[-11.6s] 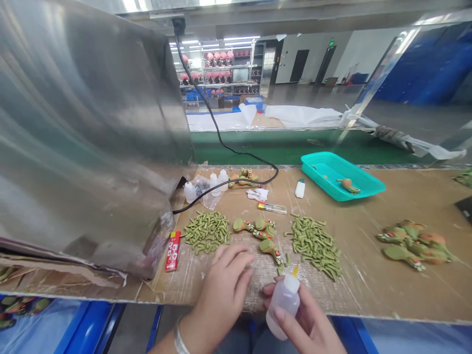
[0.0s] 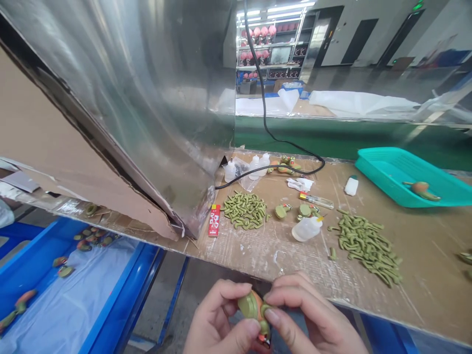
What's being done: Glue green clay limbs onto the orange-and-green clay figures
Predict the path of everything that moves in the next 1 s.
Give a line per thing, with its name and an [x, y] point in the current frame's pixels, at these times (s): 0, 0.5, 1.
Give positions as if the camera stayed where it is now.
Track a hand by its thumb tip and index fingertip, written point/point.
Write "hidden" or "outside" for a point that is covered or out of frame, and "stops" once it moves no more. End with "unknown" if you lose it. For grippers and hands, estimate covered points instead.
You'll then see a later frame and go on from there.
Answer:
orange-and-green clay figure: [254, 311] [272, 312] [289, 314]

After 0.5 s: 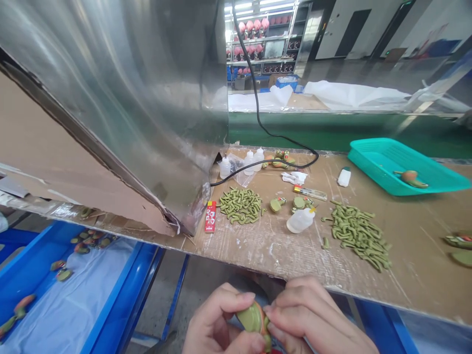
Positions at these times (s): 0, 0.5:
orange-and-green clay figure: [266, 301] [282, 301]

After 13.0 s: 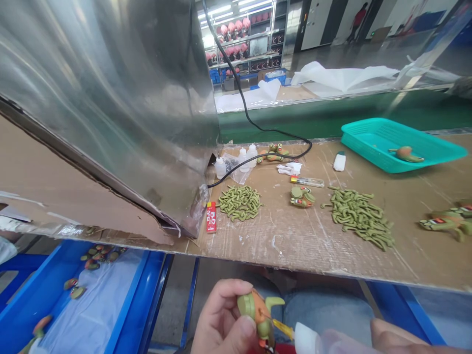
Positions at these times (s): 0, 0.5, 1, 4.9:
orange-and-green clay figure: hidden [248, 295] [225, 273] [315, 293]

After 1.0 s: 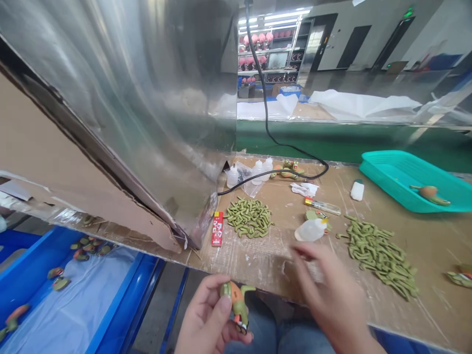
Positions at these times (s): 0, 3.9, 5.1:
orange-and-green clay figure: [235, 304] [339, 347] outside
orange-and-green clay figure: [313, 216] [313, 216] [282, 277]
left hand: [233, 297]/[229, 280] [329, 329]/[303, 307] [304, 282]/[299, 267]
right hand: [296, 250]/[295, 242] outside/[350, 298] [311, 295]/[303, 292]

